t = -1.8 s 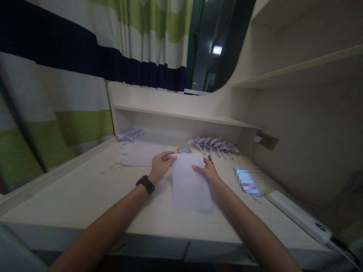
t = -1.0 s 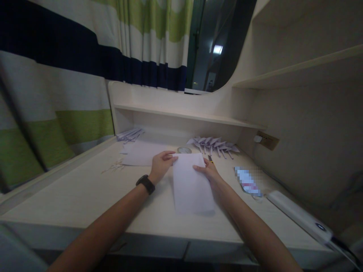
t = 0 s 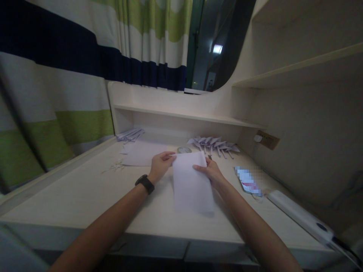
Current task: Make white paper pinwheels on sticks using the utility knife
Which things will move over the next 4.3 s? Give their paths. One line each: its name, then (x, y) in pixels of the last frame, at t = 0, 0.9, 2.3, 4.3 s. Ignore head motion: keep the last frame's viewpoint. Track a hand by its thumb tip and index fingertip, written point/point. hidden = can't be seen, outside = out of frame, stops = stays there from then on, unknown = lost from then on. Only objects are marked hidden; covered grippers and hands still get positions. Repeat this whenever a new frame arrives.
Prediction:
folded white paper sheet: (192, 183) (194, 180) (191, 183) (192, 217)
left hand: (177, 156)/(176, 154) (178, 155)/(177, 153) (176, 153)/(176, 151) (178, 173)/(178, 179)
right hand: (194, 167)/(196, 160) (197, 165)/(197, 159) (205, 151)/(205, 157) (190, 188)/(192, 189)

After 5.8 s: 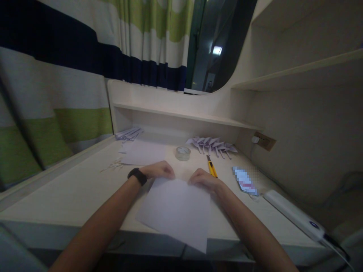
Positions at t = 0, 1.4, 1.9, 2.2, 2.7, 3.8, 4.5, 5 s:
folded white paper sheet: (179, 210) (178, 206) (182, 199) (188, 197) (194, 191) (188, 200) (177, 189) (181, 199)
left hand: (174, 179)/(172, 181) (177, 183)/(176, 185) (177, 178)/(173, 182) (174, 176)/(169, 180) (168, 171)/(166, 174) (183, 177)/(180, 181) (171, 170)/(165, 175) (177, 176)/(174, 181)
right hand: (190, 184)/(194, 187) (190, 184)/(192, 187) (191, 175)/(190, 179) (193, 174)/(195, 177) (201, 171)/(203, 174) (191, 180)/(189, 182) (206, 171)/(206, 174) (191, 177)/(188, 180)

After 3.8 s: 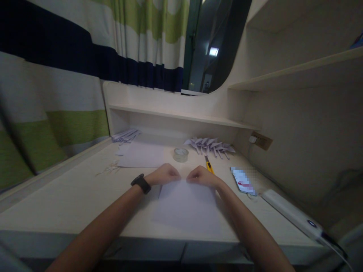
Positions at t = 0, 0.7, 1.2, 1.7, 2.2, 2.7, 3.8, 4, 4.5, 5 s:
folded white paper sheet: (187, 202) (175, 191) (179, 201) (185, 194) (187, 182) (178, 178) (173, 174) (177, 166) (184, 154) (179, 177)
left hand: (181, 179)/(178, 183) (169, 172)/(163, 177) (174, 178)/(172, 183) (170, 174)/(167, 179) (172, 162)/(172, 168) (169, 160)/(166, 166) (167, 163)/(168, 160) (166, 165)/(170, 166) (169, 163)/(162, 170) (163, 180)/(154, 189)
right hand: (189, 182)/(187, 184) (204, 172)/(204, 175) (189, 178)/(186, 181) (193, 173)/(193, 176) (199, 168)/(199, 172) (202, 166)/(204, 170) (205, 167)/(198, 161) (203, 161)/(202, 162) (202, 164)/(205, 160) (204, 183)/(201, 177)

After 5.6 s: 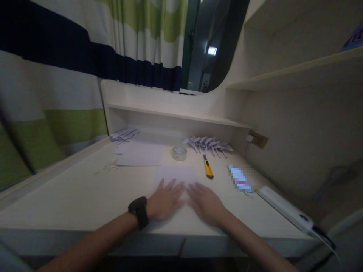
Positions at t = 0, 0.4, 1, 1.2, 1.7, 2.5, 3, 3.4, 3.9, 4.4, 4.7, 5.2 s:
folded white paper sheet: (176, 179) (177, 179) (178, 179) (172, 179) (171, 180) (171, 179) (172, 179) (173, 181) (172, 183) (185, 180) (183, 180) (178, 181)
right hand: (191, 202)/(186, 189) (202, 201)/(197, 192) (207, 189)/(209, 193) (195, 189)/(197, 190) (198, 187)/(199, 187) (204, 184)/(203, 186) (191, 200)/(186, 186) (191, 200)/(184, 189) (194, 187)/(190, 178) (204, 163)/(210, 162) (209, 168)/(210, 161) (214, 177)/(209, 167)

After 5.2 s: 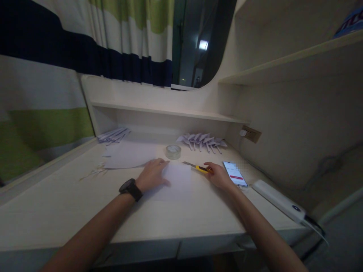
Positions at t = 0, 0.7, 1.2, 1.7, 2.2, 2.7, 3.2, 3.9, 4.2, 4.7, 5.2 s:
folded white paper sheet: (172, 181) (172, 189) (168, 186) (167, 188) (167, 189) hidden hidden (164, 189) (165, 190) hidden hidden
yellow utility knife: (201, 169) (202, 175) (200, 186) (201, 195) (200, 197) (198, 196) (198, 197) (198, 197) (197, 199) (197, 199) (198, 202)
left hand: (170, 183)/(170, 164) (169, 171)/(170, 175) (165, 169)/(166, 170) (164, 170)/(163, 174) (181, 187)/(182, 179) unknown
right hand: (209, 174)/(204, 164) (213, 180)/(205, 175) (210, 188)/(200, 186) (211, 196)/(201, 193) (203, 202)/(197, 193) (197, 199)/(194, 197) (195, 200)/(192, 197) (195, 200)/(192, 199) (195, 201)/(192, 200) (195, 201)/(192, 201) (196, 205)/(193, 204)

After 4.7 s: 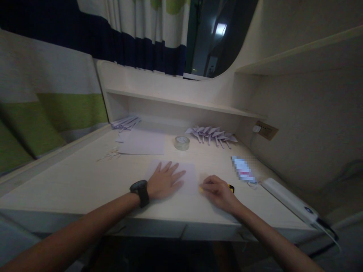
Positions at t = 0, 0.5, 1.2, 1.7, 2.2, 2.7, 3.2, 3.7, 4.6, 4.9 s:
folded white paper sheet: hidden hidden (174, 179) (174, 180) (173, 182) (174, 180) (170, 182) (169, 180) (167, 183) (167, 184)
yellow utility knife: (204, 189) (205, 192) (206, 187) (205, 186) (204, 183) (204, 181) (203, 185) (205, 186) (204, 184) (202, 184)
right hand: (202, 191)/(199, 191) (203, 194)/(200, 194) (204, 189)/(201, 186) (203, 189)/(199, 184) (202, 186)/(197, 182) (204, 184)/(198, 179) (204, 187)/(199, 184) (204, 188)/(199, 186) (201, 188)/(199, 184) (199, 188)/(196, 183)

